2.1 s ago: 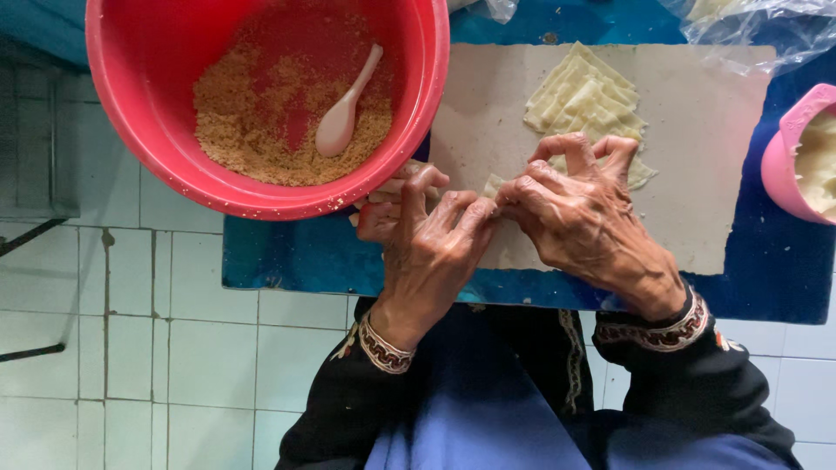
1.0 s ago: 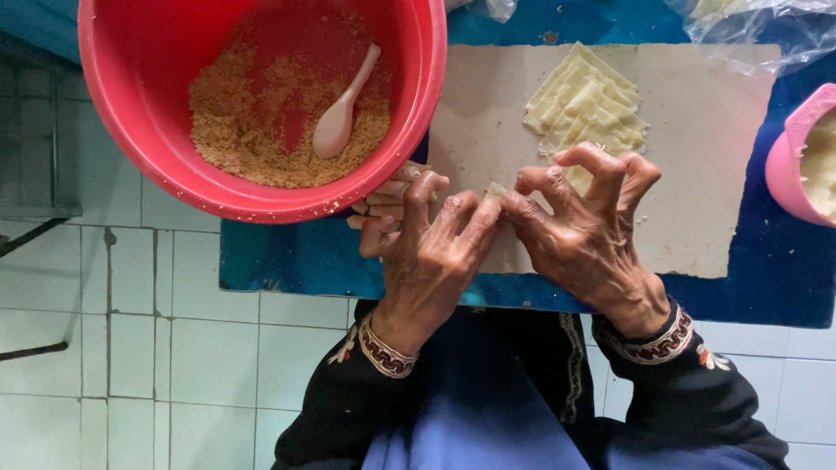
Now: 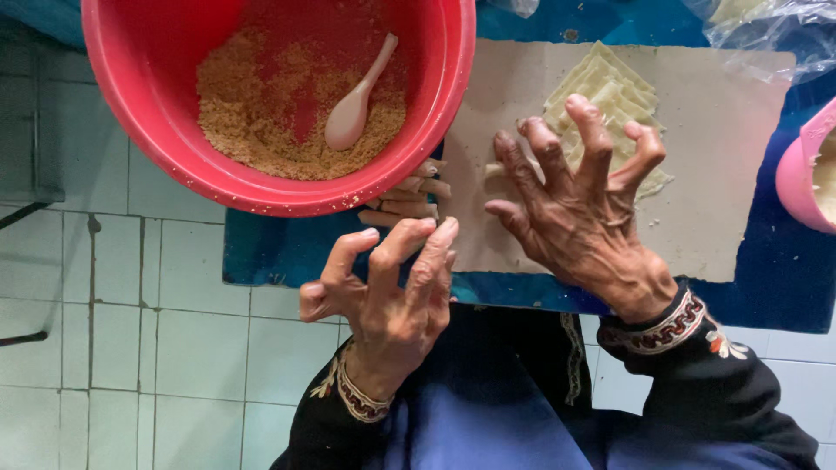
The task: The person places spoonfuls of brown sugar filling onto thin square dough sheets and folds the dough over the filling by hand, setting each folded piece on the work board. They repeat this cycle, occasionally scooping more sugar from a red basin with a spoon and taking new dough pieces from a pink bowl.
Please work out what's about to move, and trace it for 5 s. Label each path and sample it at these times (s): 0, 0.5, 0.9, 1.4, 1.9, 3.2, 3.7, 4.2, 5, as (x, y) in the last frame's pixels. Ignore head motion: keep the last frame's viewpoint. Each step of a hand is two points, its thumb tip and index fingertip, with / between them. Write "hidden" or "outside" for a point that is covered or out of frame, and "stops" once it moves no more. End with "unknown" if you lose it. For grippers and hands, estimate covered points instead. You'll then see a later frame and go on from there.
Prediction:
rolled dough wrapper with filling: (498, 171) (427, 194) (415, 192) stops
thin square dough wrapper: hidden hidden hidden hidden hidden (606, 161) (653, 111) (576, 110) (514, 226)
left hand: (440, 245)/(447, 224) (415, 266)/(398, 245) (416, 253)/(411, 233) (537, 236)/(556, 202) (538, 210)/(596, 163) (550, 208)/(582, 158) (552, 207)/(580, 169) (536, 216)/(553, 170) (507, 244)/(493, 233)
right hand: (493, 201)/(511, 140) (424, 208)/(418, 172) (570, 149)/(575, 132) (602, 194)/(613, 189) (596, 205)/(607, 192) (618, 187)/(628, 177) (688, 86)/(698, 82) (603, 135)/(606, 141) (383, 74)/(356, 57)

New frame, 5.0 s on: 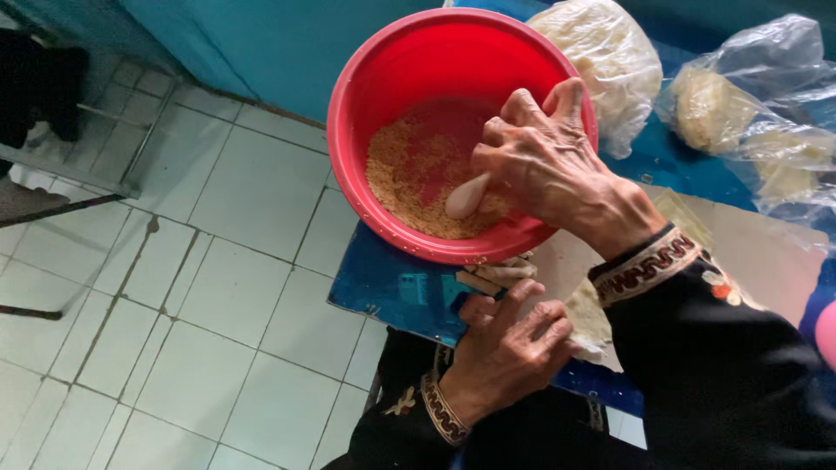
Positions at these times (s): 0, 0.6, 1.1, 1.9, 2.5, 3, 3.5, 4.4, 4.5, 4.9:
white plastic spoon: (473, 192) (429, 133) (456, 175) (608, 327) (618, 335) (652, 289) (477, 213) stops
thin square dough wrapper: (588, 317) (588, 317) (588, 317) (588, 317) (588, 317) (588, 317) (588, 317) (595, 334) (593, 333) (589, 326)
left hand: (574, 344)/(562, 331) (577, 352)/(566, 324) (564, 334)/(561, 314) (553, 342)/(549, 313) (550, 339)/(551, 328) (550, 335)/(553, 324) (539, 334)/(542, 328) (559, 345)/(567, 338) (566, 348)/(572, 341) (569, 342)/(577, 329)
right hand: (497, 183)/(481, 167) (456, 128)/(463, 134) (485, 167)/(482, 168) (639, 334)/(639, 328) (655, 350)/(647, 333) (675, 302)/(675, 281) (558, 254)/(544, 222) (612, 348)/(622, 342) (604, 350)/(616, 342) (595, 354)/(604, 332)

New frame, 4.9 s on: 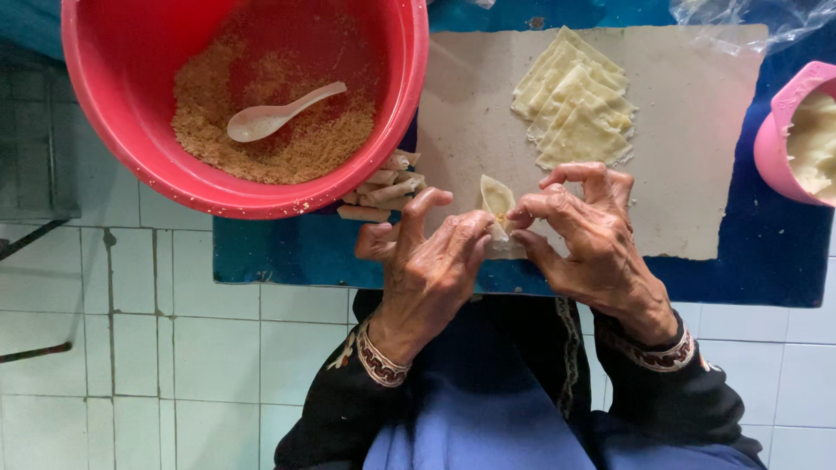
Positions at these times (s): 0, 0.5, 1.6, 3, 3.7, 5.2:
thin square dough wrapper: (496, 209) (496, 211) (490, 196) (492, 195) (492, 194) (398, 169)
left hand: (482, 232)/(485, 216) (468, 243)/(485, 227) (479, 224)/(485, 208) (468, 217)/(483, 191) (458, 226)/(482, 191) (373, 242)/(345, 215)
right hand: (520, 235)/(515, 209) (514, 257)/(511, 225) (514, 219)/(501, 204) (509, 204)/(508, 198) (508, 204)/(507, 198) (390, 196)/(385, 184)

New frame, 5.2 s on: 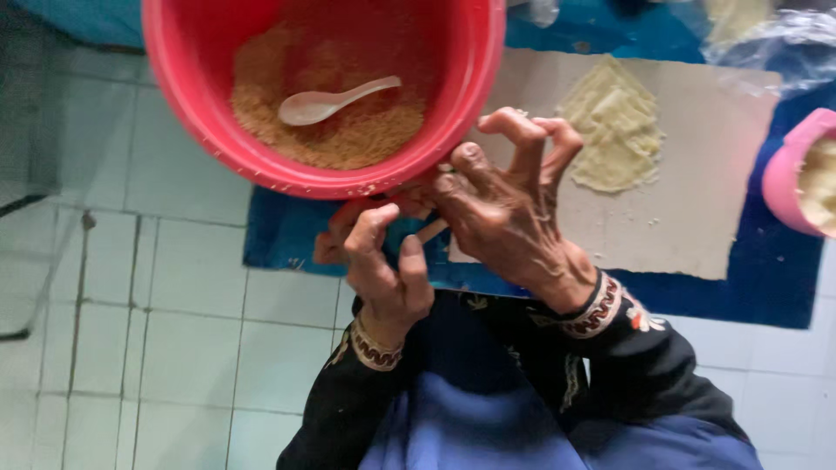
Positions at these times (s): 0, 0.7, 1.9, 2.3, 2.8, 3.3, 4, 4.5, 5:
white plastic spoon: (329, 102) (329, 102) (329, 102) (329, 102) (336, 92) (318, 85) (385, 82) (373, 86) (564, 170)
thin square dough wrapper: hidden (597, 161) (517, 215) stops
left hand: (410, 238)/(389, 209) (494, 225)/(477, 209) (480, 238)/(492, 222) (496, 236)/(492, 227) (495, 241)/(499, 221) (491, 237)/(497, 221) (490, 235)/(491, 228) (487, 231)/(486, 223) (486, 247)/(478, 221)
right hand: (432, 196)/(432, 183) (610, 179)/(621, 171) (530, 249)/(519, 234) (498, 127)/(501, 112) (375, 65)/(378, 64) (357, 77)/(334, 53) (412, 62)/(413, 48) (395, 55)/(395, 62) (607, 165)/(598, 151)

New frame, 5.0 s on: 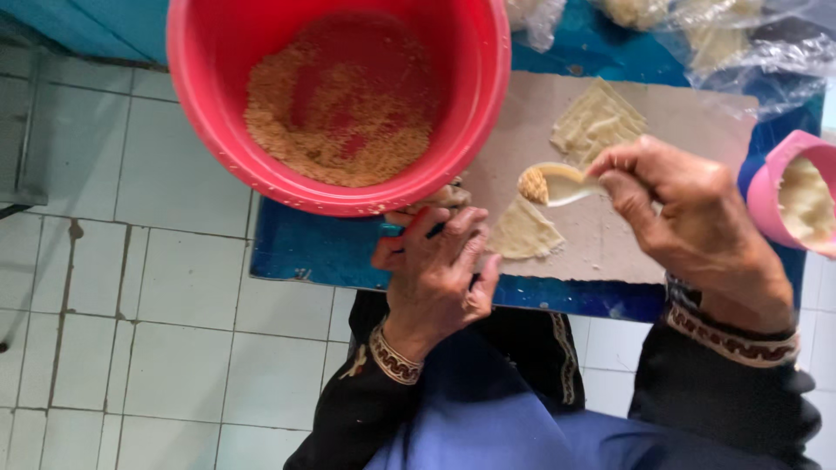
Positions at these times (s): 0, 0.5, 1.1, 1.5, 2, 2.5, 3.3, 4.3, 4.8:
white plastic spoon: (564, 184) (536, 228) (537, 230) (550, 233) (568, 217) (370, 151) (385, 133) stops
left hand: (490, 259)/(482, 233) (486, 250)/(486, 234) (487, 251)/(489, 236) (491, 248)/(492, 234) (491, 249)/(495, 236) (482, 244)/(488, 234) (490, 255)/(492, 245) (506, 250)/(516, 242) (502, 258)/(507, 254)
right hand: (607, 180)/(597, 167) (562, 233)/(574, 225) (568, 235)/(580, 228) (585, 240)/(592, 236) (598, 219)/(603, 211) (417, 137)/(409, 129) (548, 248)/(562, 239) (544, 259)/(545, 242) (534, 255)/(541, 242)

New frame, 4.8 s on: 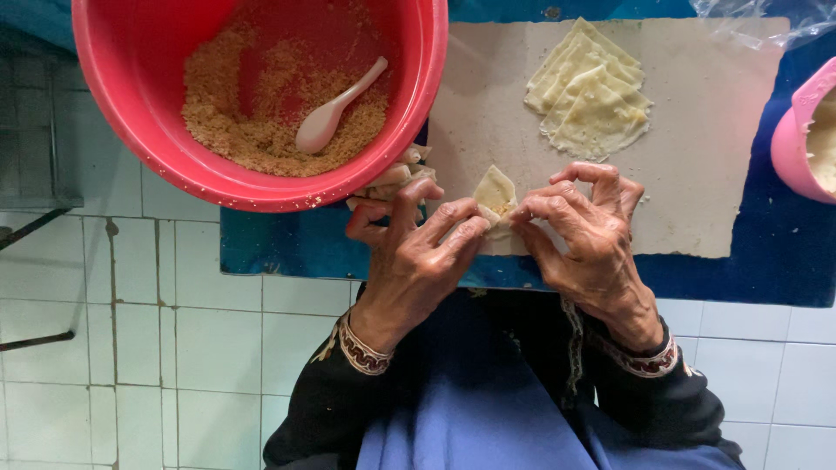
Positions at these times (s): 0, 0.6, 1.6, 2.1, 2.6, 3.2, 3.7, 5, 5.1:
thin square dough wrapper: (495, 204) (494, 198) (495, 188) (493, 188) (497, 182) (497, 177) (481, 167) hidden hidden
left hand: (477, 233)/(480, 230) (488, 237)/(486, 216) (480, 215)/(484, 197) (470, 220)/(485, 195) (471, 213)/(486, 185) (467, 213)/(490, 172) (447, 194)/(463, 156) (434, 206)/(422, 211) (438, 202)/(425, 205)
right hand: (517, 226)/(520, 213) (511, 229)/(504, 215) (505, 222)/(502, 202) (506, 207)/(506, 185) (509, 202)/(508, 194) (518, 190)/(515, 184) (486, 201)/(507, 147) (584, 143)/(585, 125) (589, 154)/(597, 132)

